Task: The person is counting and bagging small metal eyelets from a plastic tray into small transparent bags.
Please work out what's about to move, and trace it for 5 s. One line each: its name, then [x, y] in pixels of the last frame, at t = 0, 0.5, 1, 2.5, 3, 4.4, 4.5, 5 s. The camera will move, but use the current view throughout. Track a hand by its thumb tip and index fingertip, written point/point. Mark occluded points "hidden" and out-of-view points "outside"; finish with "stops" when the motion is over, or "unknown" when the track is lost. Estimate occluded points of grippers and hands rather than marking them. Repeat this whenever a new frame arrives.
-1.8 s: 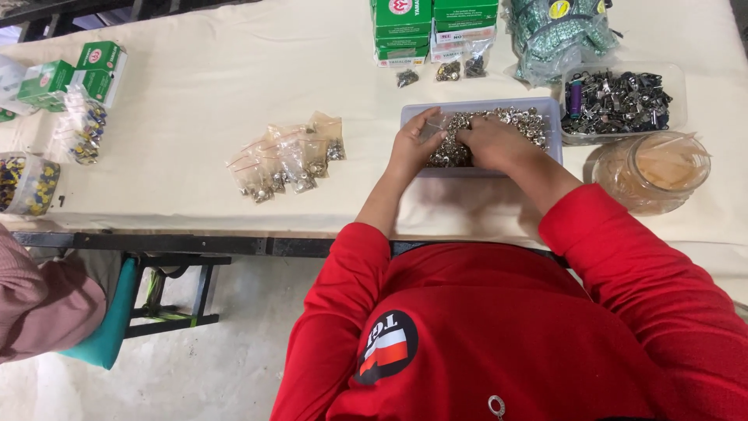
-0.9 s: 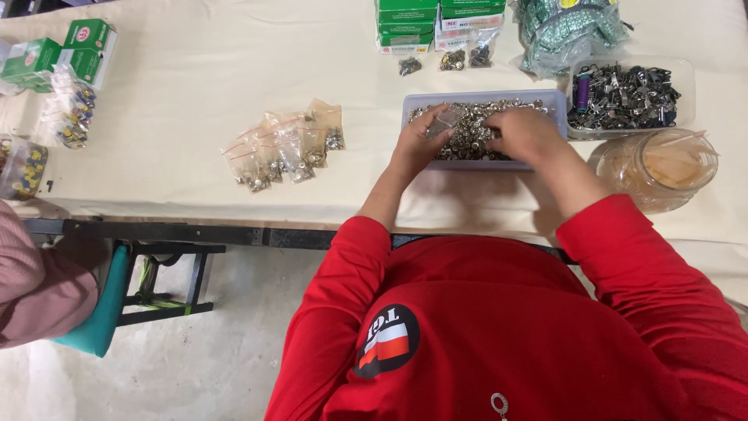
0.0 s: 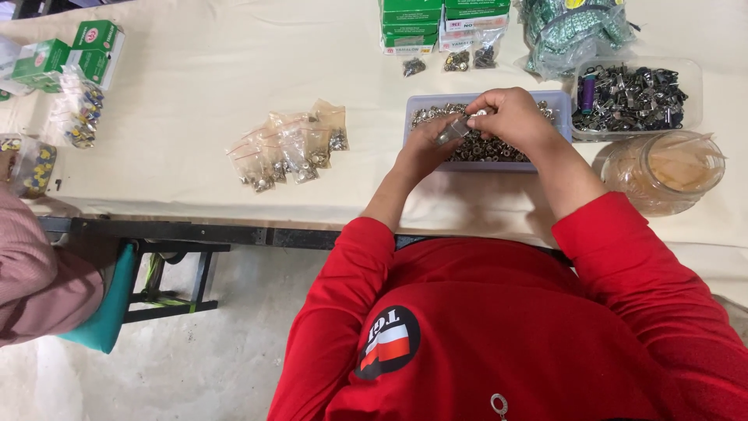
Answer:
right hand: [473, 124]/[469, 113] [482, 116]/[475, 106] [478, 116]/[468, 110] [478, 122]/[469, 112] [478, 121]/[470, 109] [478, 104]/[457, 101] [486, 107]/[471, 104] [491, 129]/[489, 122]

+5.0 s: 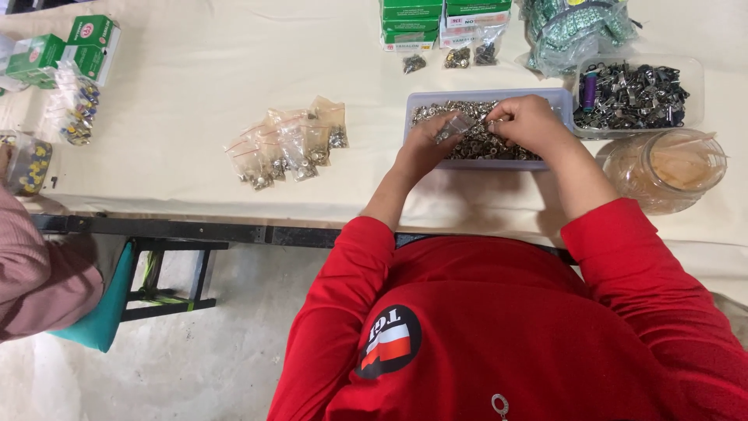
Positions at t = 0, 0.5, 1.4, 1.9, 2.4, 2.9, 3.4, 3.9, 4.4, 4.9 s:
pinch of silver metal eyelets: hidden hidden hidden hidden [503, 126] [503, 109] [474, 114] [471, 115] hidden hidden
right hand: [493, 127]/[491, 121] [477, 122]/[470, 115] [474, 117]/[462, 112] [497, 107]/[489, 106] [506, 131]/[502, 122] [506, 116]/[505, 110] [478, 120]/[474, 111] [476, 120]/[470, 113] [478, 112]/[470, 109] [471, 143]/[472, 132]

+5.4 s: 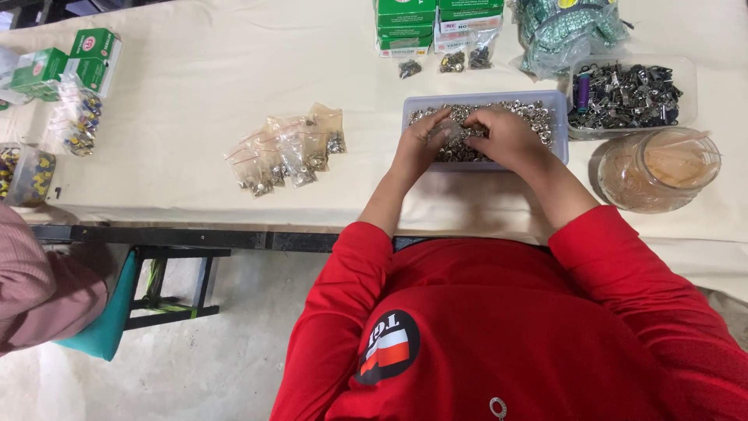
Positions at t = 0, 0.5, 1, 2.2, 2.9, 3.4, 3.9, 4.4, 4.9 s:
small transparent zip bag: [445, 130] [443, 121] [431, 114] [444, 129] stops
left hand: [448, 131]/[450, 107] [450, 139]/[448, 115] [442, 128]/[434, 101] [452, 140]/[449, 111] stops
right hand: [467, 138]/[465, 125] [466, 120]/[458, 111] [475, 133]/[471, 131] [467, 117]/[461, 114] [467, 117]/[459, 113] [472, 107]/[465, 99] [471, 114]/[461, 104] [470, 110]/[459, 102] [469, 119]/[454, 112]

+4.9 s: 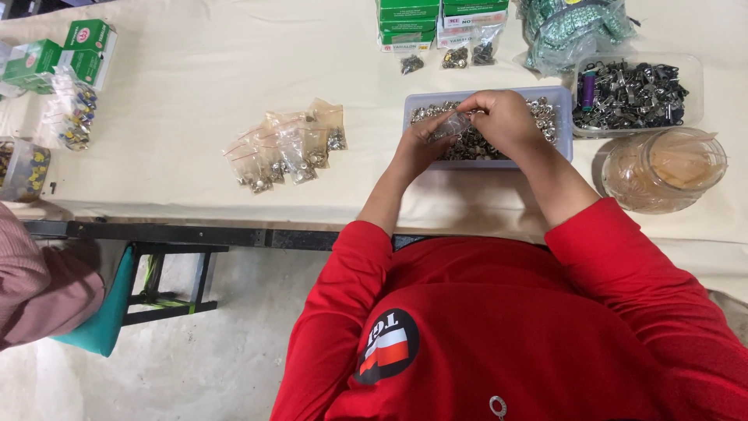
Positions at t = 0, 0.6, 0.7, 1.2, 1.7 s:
small transparent zip bag: [449, 127] [449, 128] [449, 127] [457, 119] [455, 165]
left hand: [458, 137]/[457, 108] [454, 139]/[454, 112] [453, 139]/[451, 112] [446, 119]/[471, 101] [465, 177]/[474, 174]
right hand: [475, 117]/[460, 110] [472, 117]/[451, 111] [476, 114]/[454, 110] [473, 106]/[465, 110] [458, 166]/[454, 163]

